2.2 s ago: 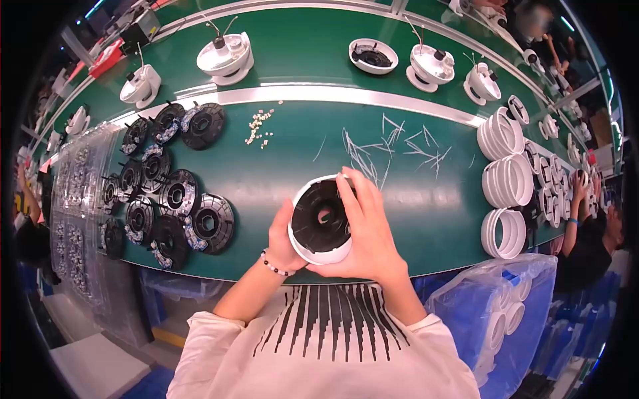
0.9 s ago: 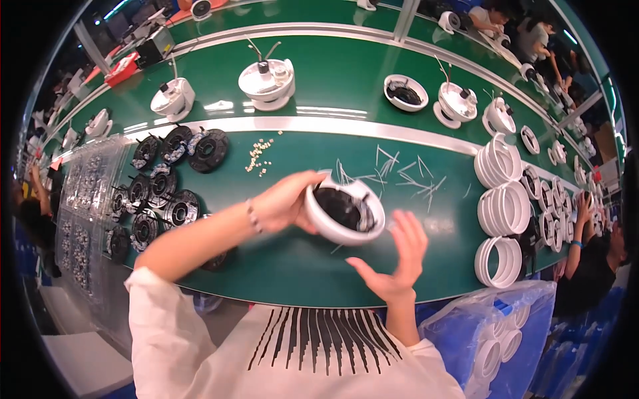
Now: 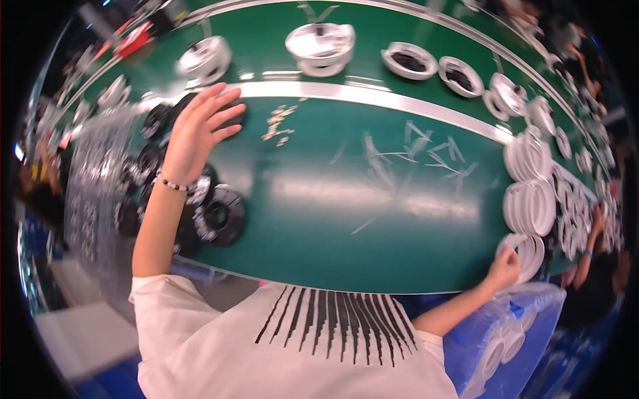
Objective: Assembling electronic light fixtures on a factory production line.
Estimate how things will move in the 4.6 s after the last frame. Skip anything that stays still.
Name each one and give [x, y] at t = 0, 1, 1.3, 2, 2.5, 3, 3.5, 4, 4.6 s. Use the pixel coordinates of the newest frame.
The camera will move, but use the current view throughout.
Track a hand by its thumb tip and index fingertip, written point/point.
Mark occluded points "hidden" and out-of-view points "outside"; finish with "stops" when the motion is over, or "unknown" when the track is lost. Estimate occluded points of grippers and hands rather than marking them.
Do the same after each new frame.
black disc with circuit board: [220, 214] [220, 214] [290, 219] [317, 223] [313, 247] [316, 247] [319, 245] [327, 247] [320, 232]
white plastic ring: [520, 256] [369, 255] [373, 255] [345, 240] [316, 249] [320, 253] [337, 246] [330, 248] [321, 233]
left hand: [212, 98]/[228, 88] [286, 198]/[284, 169] [288, 204]/[295, 176] [312, 234]/[305, 206] [284, 209]/[326, 215] [288, 212]/[327, 215] [288, 212]/[328, 213] [298, 210]/[340, 214] [285, 224]/[328, 201]
right hand: [508, 245]/[509, 251] [346, 280]/[357, 259] [362, 289]/[376, 225] [326, 273]/[393, 212] [301, 291]/[360, 211] [317, 292]/[347, 210] [321, 297]/[365, 205] [320, 290]/[346, 213] [302, 270]/[353, 202]

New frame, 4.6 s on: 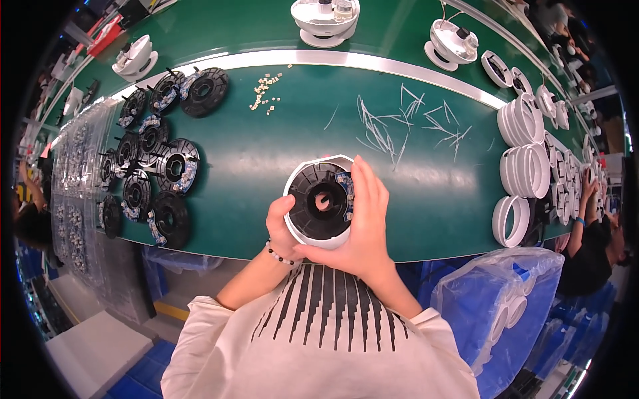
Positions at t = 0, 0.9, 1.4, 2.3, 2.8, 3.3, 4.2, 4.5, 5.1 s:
black disc with circuit board: [323, 201] [290, 27] [501, 68] stops
white plastic ring: [323, 202] [289, 29] [501, 68] stops
black disc with circuit board: [205, 92] [205, 92] [205, 92] [235, 92] [321, 171] [318, 202] [322, 209] [325, 216] [347, 215]
white plastic ring: [513, 220] [519, 217] [519, 217] [391, 222] [360, 186] [336, 201] [326, 216] [326, 220] [352, 219]
left hand: [284, 194]/[328, 168] [248, 20]/[261, 21] [220, 11]/[222, 6] [224, 88]/[219, 76] [312, 192]/[302, 158] [291, 196]/[322, 182] [277, 180]/[326, 169] [263, 178]/[331, 176] [316, 197]/[348, 180]
right hand: [305, 245]/[357, 166] [505, 209]/[529, 220] [513, 213]/[510, 219] [385, 256]/[401, 185] [339, 231]/[398, 158] [327, 253]/[392, 157] [312, 258]/[367, 176] [330, 263]/[356, 168] [337, 255]/[382, 177]

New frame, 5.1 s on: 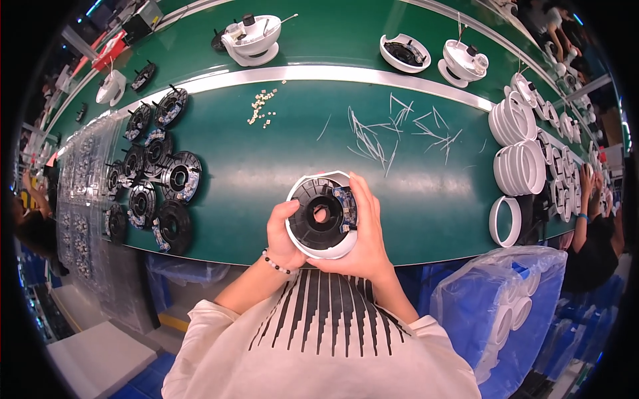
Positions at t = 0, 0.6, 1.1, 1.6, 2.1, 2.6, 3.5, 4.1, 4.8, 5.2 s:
black disc with circuit board: [321, 213] [358, 84] [398, 52] [436, 51] stops
white plastic ring: [323, 215] [359, 88] [398, 53] [436, 52] stops
black disc with circuit board: [220, 42] [220, 42] [220, 42] [220, 42] [285, 28] [277, 150] [267, 196] [263, 189] [276, 170] [318, 46]
white plastic ring: [505, 221] [505, 221] [512, 220] [355, 202] [355, 194] [356, 170] [290, 193] [274, 190] [283, 170] [318, 49]
left hand: [292, 198]/[325, 182] [333, 63]/[354, 72] [382, 56]/[364, 44] [281, 20]/[293, 8] [286, 29]/[275, 20] [269, 121]/[270, 112] [270, 150]/[313, 155] [250, 145]/[313, 151] [271, 138]/[312, 139] [293, 42]/[315, 49]
right hand: [316, 255]/[355, 177] [473, 196]/[500, 187] [502, 230]/[505, 228] [349, 245]/[348, 237] [340, 239]/[356, 172] [329, 219]/[395, 134] [297, 243]/[331, 139] [291, 239]/[313, 141] [293, 222]/[334, 137] [469, 159]/[505, 146]

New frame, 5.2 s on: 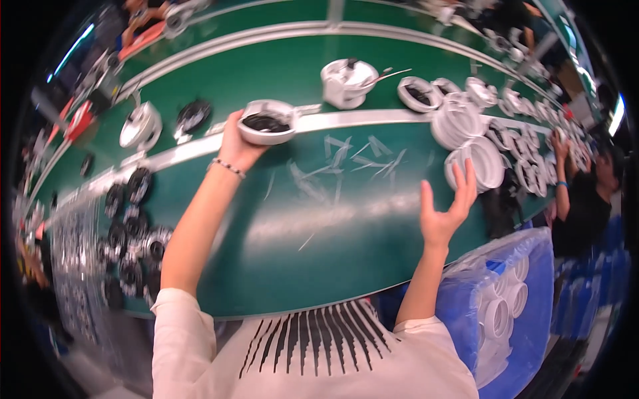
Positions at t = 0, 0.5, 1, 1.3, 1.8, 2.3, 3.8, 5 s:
black disc with circuit board: [267, 122] [306, 79] stops
white plastic ring: [268, 123] [307, 79] stops
black disc with circuit board: [194, 117] [194, 117] [220, 109] [231, 109] [223, 176] [229, 202] [221, 200] [210, 114]
white plastic ring: [481, 163] [481, 167] [341, 226] [314, 246] [308, 188] [252, 195] [226, 200] [209, 112]
left hand: [246, 110]/[267, 111] [272, 79]/[269, 78] [216, 110]/[211, 100] [222, 110]/[220, 106] [232, 182]/[216, 168] [214, 184]/[250, 176] [212, 203]/[239, 176] [194, 121]/[210, 109]
right hand: [425, 186]/[455, 165] [466, 171]/[470, 172] [331, 260]/[335, 255] [308, 286]/[303, 246] [297, 228]/[327, 158] [251, 232]/[277, 161] [228, 238]/[247, 169] [447, 151]/[472, 141]

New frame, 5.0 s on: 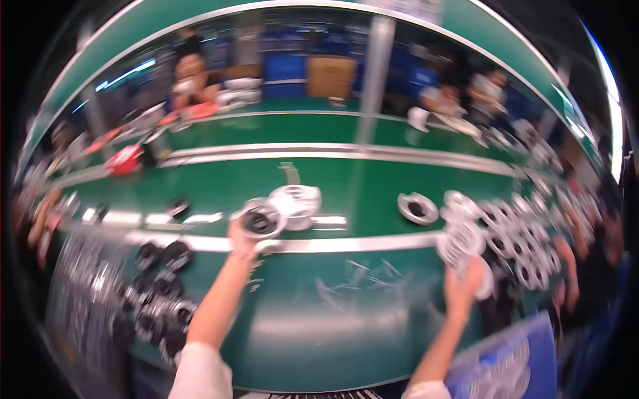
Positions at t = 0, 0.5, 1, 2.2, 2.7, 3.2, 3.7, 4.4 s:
black disc with circuit board: [260, 219] [266, 200] [388, 223] stops
white plastic ring: [261, 219] [266, 201] [388, 223] stops
black disc with circuit board: [183, 314] [183, 314] [183, 314] [250, 315] [293, 296] [289, 303] [285, 308] [298, 305]
white plastic ring: [476, 276] [433, 306] [365, 340] [319, 335] [314, 297] [296, 302] [287, 308] [296, 304]
left hand: [240, 216]/[255, 209] [253, 192]/[247, 198] [190, 262]/[186, 243] [248, 308]/[237, 290] [289, 282]/[290, 273] [275, 282]/[302, 281] [265, 282]/[305, 281] [261, 289]/[284, 274]
right hand: [449, 269]/[472, 258] [474, 271]/[478, 268] [350, 357]/[360, 361] [320, 362]/[336, 304] [305, 309]/[340, 271] [292, 333]/[324, 277] [290, 336]/[308, 276] [279, 334]/[316, 286]

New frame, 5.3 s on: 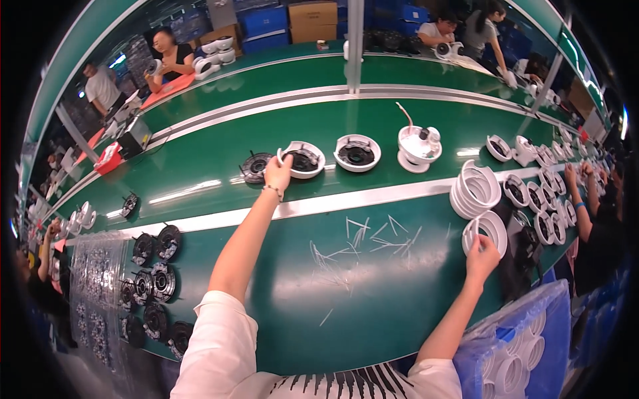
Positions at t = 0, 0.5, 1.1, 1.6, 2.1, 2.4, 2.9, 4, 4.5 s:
black disc with circuit board: [301, 160] [273, 197] stops
white plastic ring: [301, 161] [273, 198] stops
black disc with circuit board: [257, 168] [280, 166] [250, 231] [248, 249] [275, 274] [275, 278] [278, 284] [280, 282] [273, 286]
white plastic ring: [487, 233] [456, 228] [282, 325] [275, 328] [260, 282] [255, 288] [261, 285] [257, 283] [243, 291]
left hand: [286, 154]/[285, 158] [267, 167]/[258, 159] [223, 237]/[226, 225] [224, 264]/[221, 246] [240, 276]/[268, 259] [240, 268]/[265, 258] [239, 272]/[271, 261] [244, 265]/[272, 258] [225, 263]/[268, 257]
right hand: [478, 236]/[480, 236] [447, 251]/[451, 246] [293, 351]/[292, 346] [291, 348]/[277, 293] [265, 310]/[295, 243] [276, 326]/[281, 253] [278, 314]/[290, 239] [267, 313]/[284, 240] [261, 320]/[256, 251]

